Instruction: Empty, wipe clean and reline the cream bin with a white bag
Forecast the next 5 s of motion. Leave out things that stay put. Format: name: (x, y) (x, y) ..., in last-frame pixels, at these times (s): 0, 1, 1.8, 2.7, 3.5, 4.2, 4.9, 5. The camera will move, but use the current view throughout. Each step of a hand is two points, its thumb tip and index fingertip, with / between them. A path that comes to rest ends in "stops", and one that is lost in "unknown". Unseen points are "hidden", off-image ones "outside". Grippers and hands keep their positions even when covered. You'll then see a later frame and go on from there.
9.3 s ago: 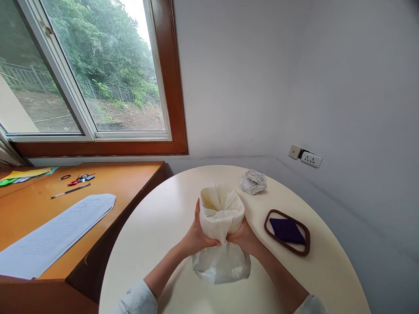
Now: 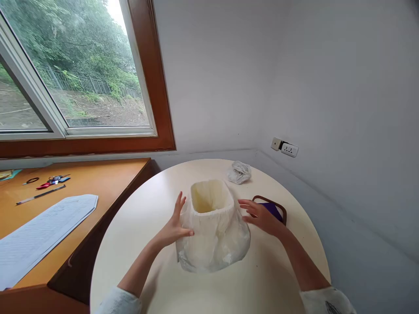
brown bin rim ring: (269, 212) (255, 182) (203, 179) (205, 192) (207, 190) (210, 196) stops
right hand: (243, 219)/(240, 203) (264, 201)/(258, 198) (216, 193)/(215, 193) (225, 183)/(219, 163) (228, 186)/(225, 187) (232, 195)/(228, 198) (231, 194)/(226, 197) (231, 194)/(226, 196)

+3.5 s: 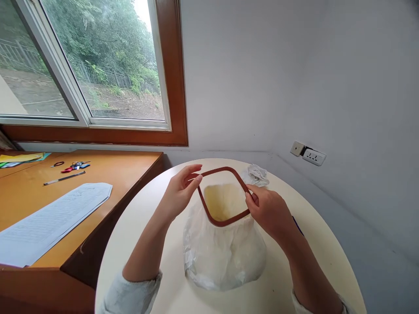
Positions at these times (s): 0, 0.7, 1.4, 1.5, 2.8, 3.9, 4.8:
brown bin rim ring: (225, 196) (228, 203) stops
left hand: (203, 176)/(204, 167) (217, 224)/(220, 180) (219, 224)/(222, 182) (219, 223)/(222, 183) (215, 223)/(215, 184) (215, 223)/(211, 186) (215, 228)/(212, 186)
right hand: (250, 194)/(244, 195) (253, 205)/(248, 209) (252, 204)/(245, 206) (252, 204)/(245, 205) (248, 200)/(239, 193) (249, 201)/(240, 195) (261, 199)/(252, 194)

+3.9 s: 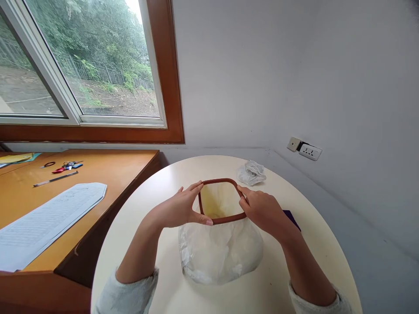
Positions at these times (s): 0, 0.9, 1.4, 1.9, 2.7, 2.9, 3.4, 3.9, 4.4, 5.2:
cream square bin: (220, 222) (220, 222) hidden hidden (282, 204) (285, 205) stops
white plastic liner bag: (221, 241) (221, 241) hidden hidden (284, 217) stops
brown bin rim ring: (222, 201) (224, 202) hidden hidden (286, 183) stops
purple cloth: (291, 219) (291, 219) (288, 225) (310, 255) (305, 270) (330, 278) (312, 263) (312, 267) stops
right hand: (246, 197)/(237, 191) (258, 195)/(249, 190) (280, 231)/(277, 218) (295, 264)/(288, 246) (307, 283)/(296, 264) (336, 277)/(324, 264) (298, 272)/(293, 253) (230, 266)/(224, 237) (221, 260)/(218, 233) unknown

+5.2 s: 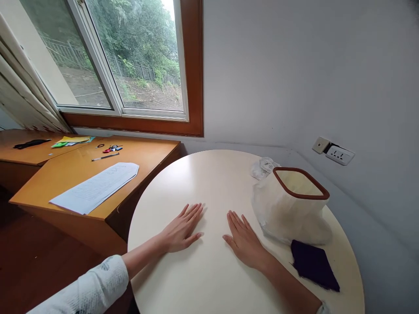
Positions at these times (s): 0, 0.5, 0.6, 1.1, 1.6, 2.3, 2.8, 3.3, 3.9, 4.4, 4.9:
left hand: (201, 235)/(207, 208) (194, 225)/(199, 226) (193, 225)/(196, 228) (192, 227)/(193, 231) (192, 227)/(193, 230) (190, 226)/(192, 230) (195, 229)/(195, 232) (194, 228)/(196, 229) (211, 202)/(212, 205) (218, 197)/(218, 200) (216, 196)/(218, 200)

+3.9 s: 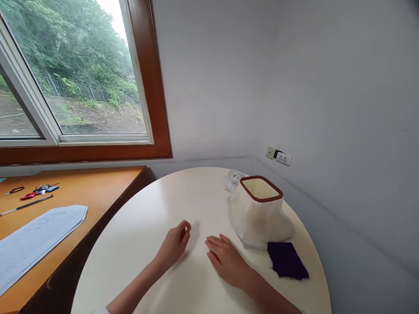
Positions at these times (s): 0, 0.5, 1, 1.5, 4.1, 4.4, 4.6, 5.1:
cream square bin: (260, 209) (260, 209) (260, 209) (251, 210) hidden hidden hidden (202, 226)
white plastic liner bag: (260, 221) (260, 221) (260, 221) (247, 223) hidden hidden hidden (206, 243)
brown bin rim ring: (261, 188) (261, 188) (261, 188) (253, 190) (198, 196) (236, 181) (263, 200) (263, 218)
left hand: (188, 232)/(189, 235) (195, 224)/(196, 227) (193, 223)/(196, 227) (191, 222)/(192, 228) unknown
right hand: (211, 252)/(203, 245) (211, 251)/(202, 250) (251, 201)/(251, 191) (243, 199)/(243, 201) (194, 215)/(191, 217) (227, 204)/(224, 201) (255, 211)/(255, 209) (253, 226)/(253, 227)

